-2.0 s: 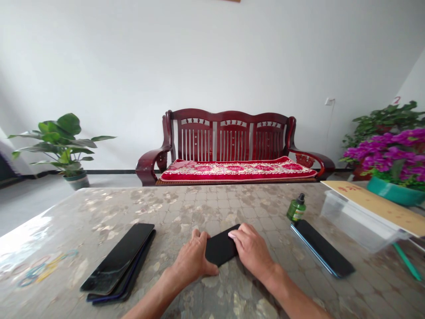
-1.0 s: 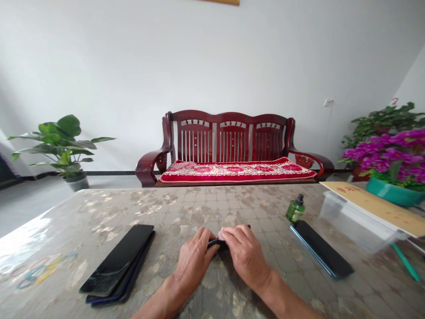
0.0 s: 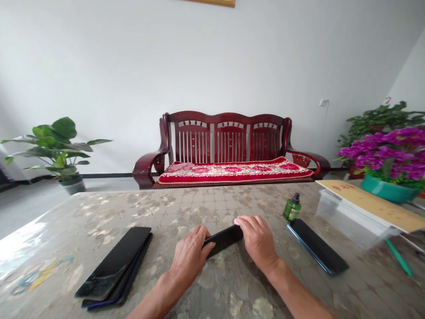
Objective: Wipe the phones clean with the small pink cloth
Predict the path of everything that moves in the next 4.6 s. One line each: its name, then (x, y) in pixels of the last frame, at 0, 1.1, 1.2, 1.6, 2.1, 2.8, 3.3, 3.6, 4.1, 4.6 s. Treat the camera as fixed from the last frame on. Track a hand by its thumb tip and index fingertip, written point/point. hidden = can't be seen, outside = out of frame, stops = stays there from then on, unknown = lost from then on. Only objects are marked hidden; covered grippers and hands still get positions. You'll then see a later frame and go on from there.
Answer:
dark teal smartphone: (222, 240) (230, 236) (230, 235) (228, 230) (229, 235) (222, 237) (223, 238) (228, 237) stops
small pink cloth: (237, 222) (247, 225) (247, 225) (247, 217) (243, 216) (234, 230) (240, 222) (241, 218) (235, 227) hidden
left hand: (208, 243)/(208, 244) (225, 234)/(223, 237) (224, 234)/(222, 238) (219, 231)/(219, 235) (226, 236)/(226, 239) (220, 227)/(221, 227) (222, 229)/(223, 230) (227, 231)/(229, 230) (228, 234)/(233, 231) (229, 233)/(233, 231)
right hand: (242, 224)/(235, 222) (246, 222)/(239, 222) (246, 223)/(239, 221) (250, 216)/(243, 214) (250, 221)/(245, 214) (233, 233)/(228, 225) (246, 224)/(241, 218) (248, 219)/(242, 219) (242, 225)/(235, 231) (241, 224)/(236, 233)

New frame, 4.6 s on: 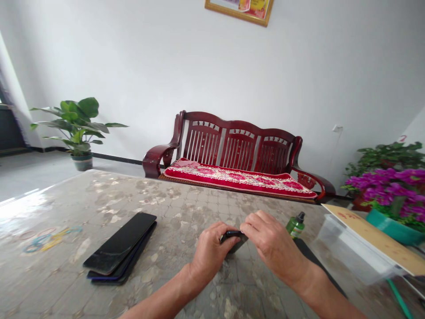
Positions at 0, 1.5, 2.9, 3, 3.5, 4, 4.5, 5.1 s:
dark teal smartphone: (233, 242) (220, 231) (224, 238) (229, 246) (229, 265) stops
small pink cloth: hidden hidden (236, 228) (234, 228) (232, 234) stops
left hand: (234, 237)/(239, 236) (216, 219)/(216, 218) (223, 239)/(222, 240) (229, 253)/(230, 247) (243, 301)/(246, 289) outside/(247, 290) (242, 318)/(244, 291) (244, 318)/(248, 291)
right hand: (250, 229)/(244, 237) (234, 231)/(229, 221) (236, 226)/(232, 225) (236, 227)/(232, 226) (235, 235)/(229, 232) stops

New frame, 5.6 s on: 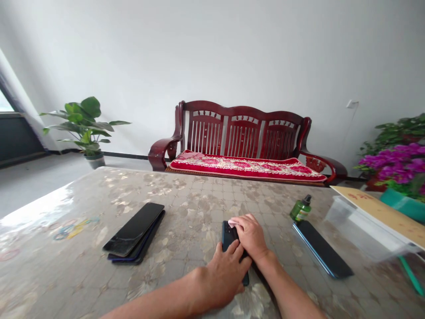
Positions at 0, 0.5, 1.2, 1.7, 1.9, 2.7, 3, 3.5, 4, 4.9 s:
small pink cloth: (232, 223) (230, 226) (229, 227) (229, 225) (229, 230) (221, 227) (226, 234) (228, 233) (232, 234) (224, 229)
left hand: (248, 293)/(252, 262) (236, 291)/(239, 260) (235, 292)/(238, 260) (236, 290)/(238, 259) (236, 288)/(238, 260) (236, 286)/(238, 259) (236, 286)/(238, 259) (236, 283)/(238, 257) (235, 281)/(237, 256) (232, 280)/(233, 267)
right hand: (237, 223)/(230, 223) (232, 224)/(227, 229) (235, 231)/(225, 230) (234, 228)/(225, 229) (233, 234)/(224, 235) (226, 229)/(219, 231) (231, 237)/(222, 238) (235, 236)/(224, 235) (238, 235)/(227, 235) (230, 231)/(222, 235)

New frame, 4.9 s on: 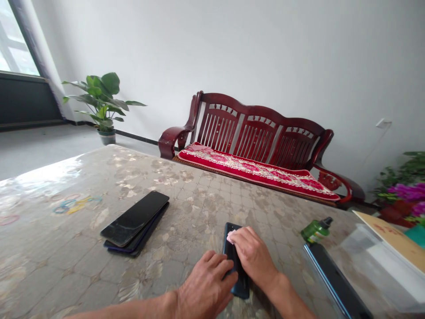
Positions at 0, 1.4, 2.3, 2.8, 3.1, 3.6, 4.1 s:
dark teal smartphone: (236, 258) (232, 246) (232, 243) stops
small pink cloth: (230, 237) (234, 228) (235, 230) (235, 227) (229, 231) (226, 226) (222, 230)
left hand: (233, 296)/(235, 282) (230, 277)/(235, 264) (227, 270)/(233, 264) (225, 272)/(231, 267) stops
right hand: (236, 240)/(227, 243) (240, 234)/(228, 231) (243, 234)/(231, 232) (241, 234)/(229, 231) (235, 236)/(224, 235) (232, 230)/(222, 230) (230, 234)/(218, 235)

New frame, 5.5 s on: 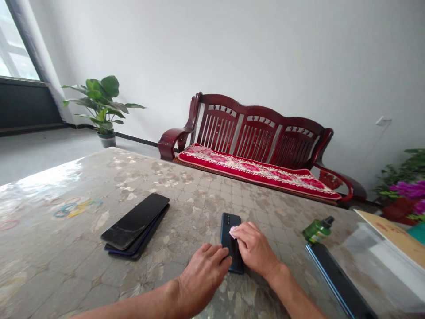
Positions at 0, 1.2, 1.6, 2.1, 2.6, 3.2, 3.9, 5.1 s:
small pink cloth: (233, 232) (236, 244) (234, 236) (229, 234) (222, 229) (226, 241) (232, 240) (233, 227)
right hand: (241, 237)/(228, 237) (244, 248)/(232, 251) (240, 242)/(228, 239) (237, 240)/(224, 238) (229, 235)/(217, 234) (234, 246)/(222, 248) (240, 242)/(228, 244) (240, 231)/(228, 229)

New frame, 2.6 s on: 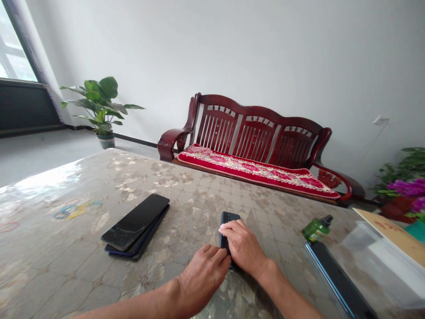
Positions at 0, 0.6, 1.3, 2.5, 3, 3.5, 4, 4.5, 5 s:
small pink cloth: (222, 229) (226, 241) (232, 239) (233, 227) (229, 229) (230, 228) (232, 232) (227, 243) (234, 241)
left hand: (222, 273)/(226, 269) (222, 272)/(227, 268) (222, 271)/(227, 267) (222, 270)/(227, 266) (222, 270)/(227, 267) (222, 269)/(226, 266) (222, 269)/(227, 267) (215, 243)/(224, 240) (211, 233)/(237, 223)
right hand: (229, 235)/(217, 234) (234, 246)/(222, 248) (240, 242)/(228, 244) (240, 231)/(228, 229) (236, 232)/(224, 232) (237, 233)/(225, 232) (240, 240)/(226, 237) (230, 265)/(222, 250) (242, 260)/(229, 251)

